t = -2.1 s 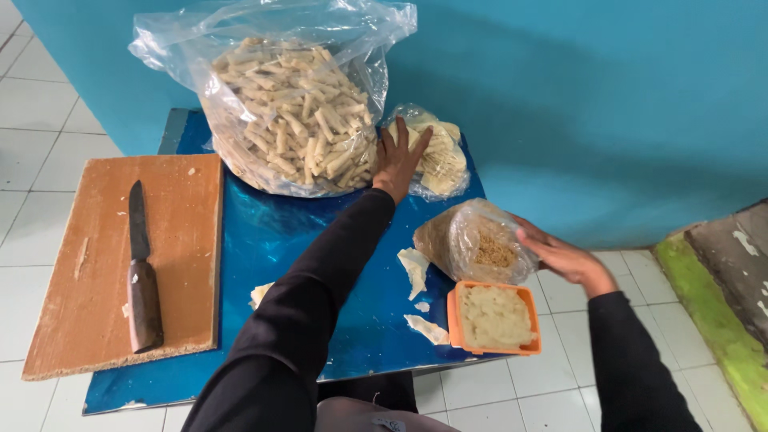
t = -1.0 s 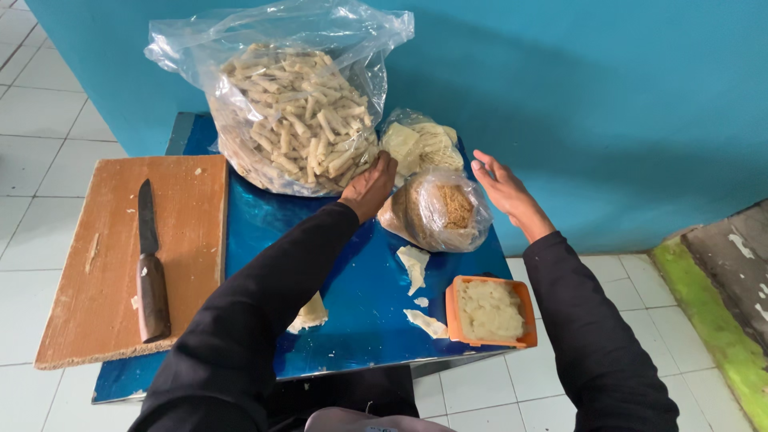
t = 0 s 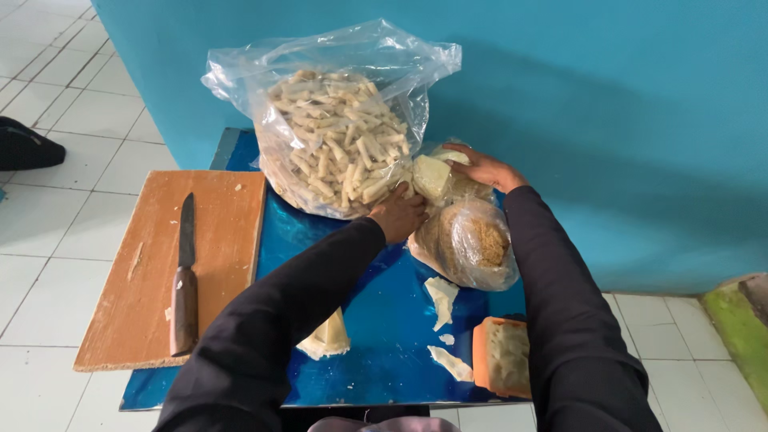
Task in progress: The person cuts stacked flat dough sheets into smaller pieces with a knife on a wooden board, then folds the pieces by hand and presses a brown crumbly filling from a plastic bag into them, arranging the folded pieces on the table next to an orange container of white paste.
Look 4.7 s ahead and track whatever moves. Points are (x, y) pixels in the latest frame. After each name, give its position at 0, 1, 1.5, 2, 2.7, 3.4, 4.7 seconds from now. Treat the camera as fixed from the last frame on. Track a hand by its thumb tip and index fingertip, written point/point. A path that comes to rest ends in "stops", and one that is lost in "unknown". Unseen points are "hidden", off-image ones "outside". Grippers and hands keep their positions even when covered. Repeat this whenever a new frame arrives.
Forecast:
large clear bag of dough rolls: (336, 130) (347, 129) (352, 139) (344, 137) (342, 132) (336, 142) (339, 147)
small plastic bag of dough sheets: (446, 175) (448, 196) stops
left hand: (420, 224)/(433, 215) (302, 66)/(295, 91) (277, 101)/(269, 110) (270, 107)/(276, 93) (241, 100)/(266, 104) (376, 148)/(354, 92) (325, 296)/(315, 277)
right hand: (435, 160)/(430, 138) (368, 131)/(367, 130) (373, 78)/(415, 100) (425, 95)/(431, 70) (446, 99)/(414, 96) (433, 44)/(428, 29) (350, 289)/(353, 288)

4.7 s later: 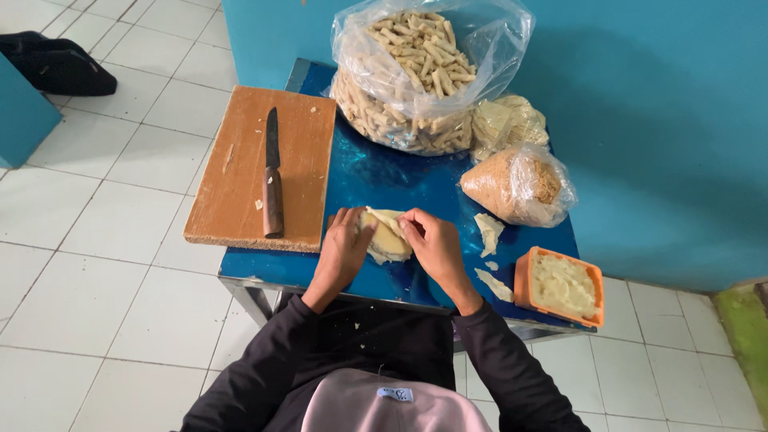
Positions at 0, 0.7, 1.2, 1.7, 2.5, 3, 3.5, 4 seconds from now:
stack of cut dough sheets: (384, 235) (386, 236) (382, 239) (364, 225) stops
thin dough wrapper: (386, 220) (388, 220) (418, 243) (426, 258) stops
left hand: (375, 225)/(365, 208) (392, 229)/(367, 212) (385, 237)/(363, 211) (392, 214)/(372, 180) (496, 157)/(499, 159) (512, 164)/(504, 161) (493, 219)/(481, 210) (420, 234)/(433, 222)
right hand: (399, 220)/(400, 221) (403, 219)/(402, 220) (424, 249)/(426, 244) (513, 199)/(520, 197) (563, 148)/(535, 154) (572, 170)/(559, 166) (531, 243)/(521, 242) (527, 219)/(532, 215)

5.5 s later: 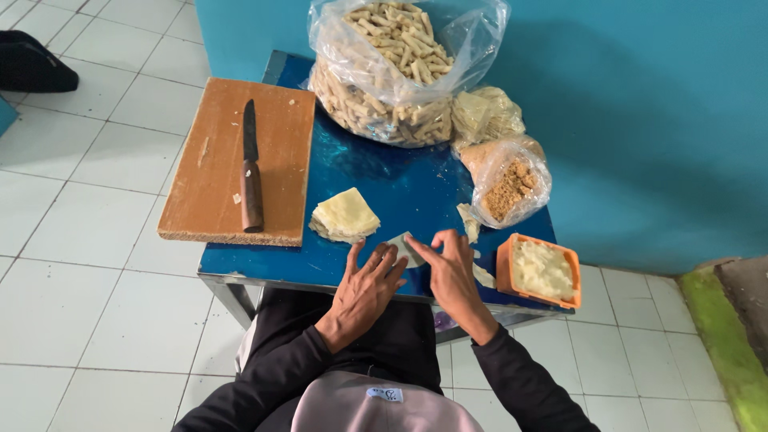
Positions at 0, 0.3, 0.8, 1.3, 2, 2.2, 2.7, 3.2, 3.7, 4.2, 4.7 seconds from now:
left hand: (402, 282)/(404, 257) (403, 285)/(404, 259) (404, 283)/(405, 258) (386, 260)/(377, 251) (381, 256)/(386, 244) (385, 251)/(390, 237) (397, 268)/(396, 243) (390, 264)/(397, 249) stops
right hand: (438, 258)/(407, 236) (441, 254)/(418, 229) (466, 244)/(440, 217) (520, 196)/(517, 192) (499, 195)/(500, 195) (423, 235)/(426, 233) (419, 265)/(404, 252) (437, 280)/(423, 262) (436, 271)/(418, 256) (418, 267)/(418, 256) (420, 272)/(426, 257)

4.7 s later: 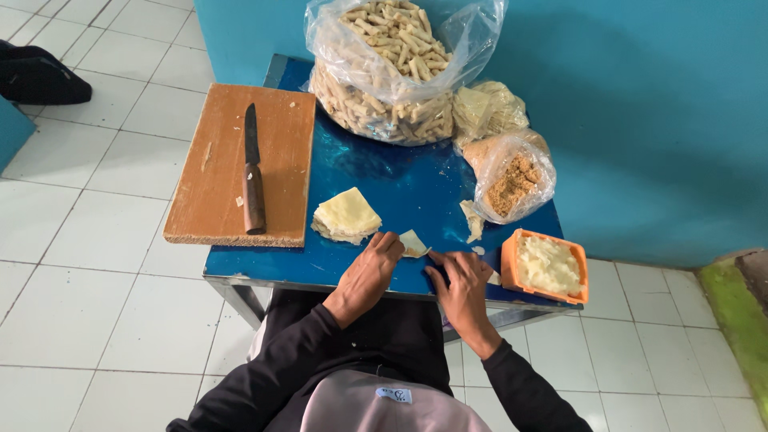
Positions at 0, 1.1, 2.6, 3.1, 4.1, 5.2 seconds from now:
left hand: (391, 262)/(401, 250) (395, 251)/(402, 246) (391, 252)/(401, 239) (396, 247)/(403, 235) (324, 249)/(331, 220) (370, 252)/(375, 226)
right hand: (426, 270)/(431, 255) (413, 254)/(416, 249) (414, 249)/(415, 242) (424, 247)/(417, 235) (383, 159)/(387, 157) (413, 246)/(404, 237)

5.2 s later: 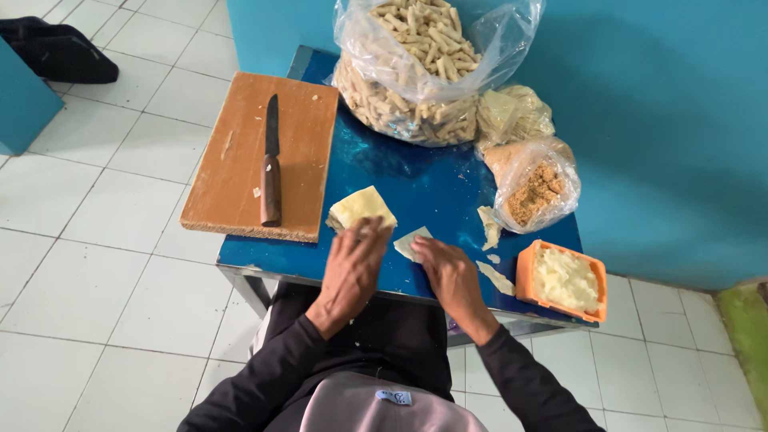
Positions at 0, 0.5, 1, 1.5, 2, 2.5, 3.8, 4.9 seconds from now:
left hand: (381, 251)/(388, 225) (416, 286)/(417, 254) (416, 286)/(417, 256) (416, 285)/(418, 255) (414, 284)/(412, 260) (411, 275)/(410, 257) (409, 241)/(409, 227) (410, 252)/(413, 236)
right hand: (425, 249)/(416, 239) (560, 219)/(537, 205) (569, 284)/(546, 271) (548, 274)/(516, 256) (449, 255)/(425, 232) (485, 230)/(460, 210) (414, 250)/(417, 249) (449, 284)/(436, 268)

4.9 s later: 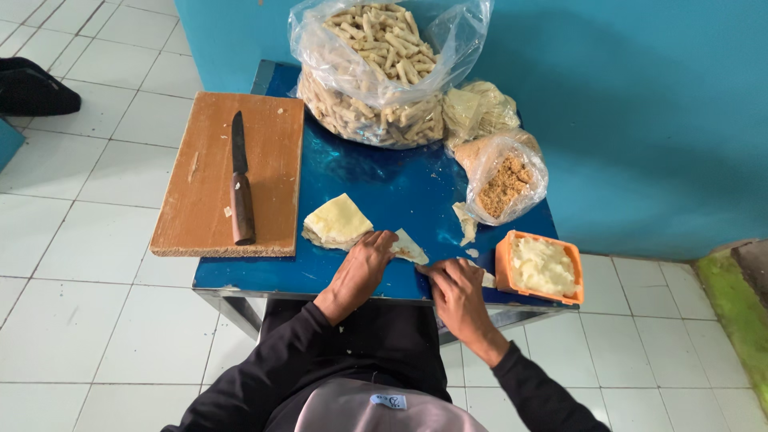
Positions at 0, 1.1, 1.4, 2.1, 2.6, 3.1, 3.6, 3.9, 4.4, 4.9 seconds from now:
thin dough wrapper: (408, 248) (403, 244) (403, 243) (403, 241) (407, 236) (397, 226) (408, 49) hidden hidden hidden
thin dough wrapper: hidden hidden hidden hidden hidden hidden hidden (335, 215) (365, 201) (407, 222)
left hand: (393, 254)/(395, 239) (388, 250)/(396, 245) (396, 248)/(393, 249) (390, 249)/(396, 239) (382, 253)/(396, 233) (358, 249)/(366, 214) (316, 231)/(320, 204) (306, 235)/(313, 201) (349, 232)/(349, 213) (368, 249)/(374, 228)
right hand: (435, 282)/(420, 268) (407, 253)/(407, 248) (405, 251)/(405, 247) (406, 248)/(407, 242) (414, 244)/(408, 235) (413, 235)/(402, 219) (433, 109)/(426, 107) (335, 235)/(335, 224) (378, 199)/(376, 198) (423, 233)/(410, 227)

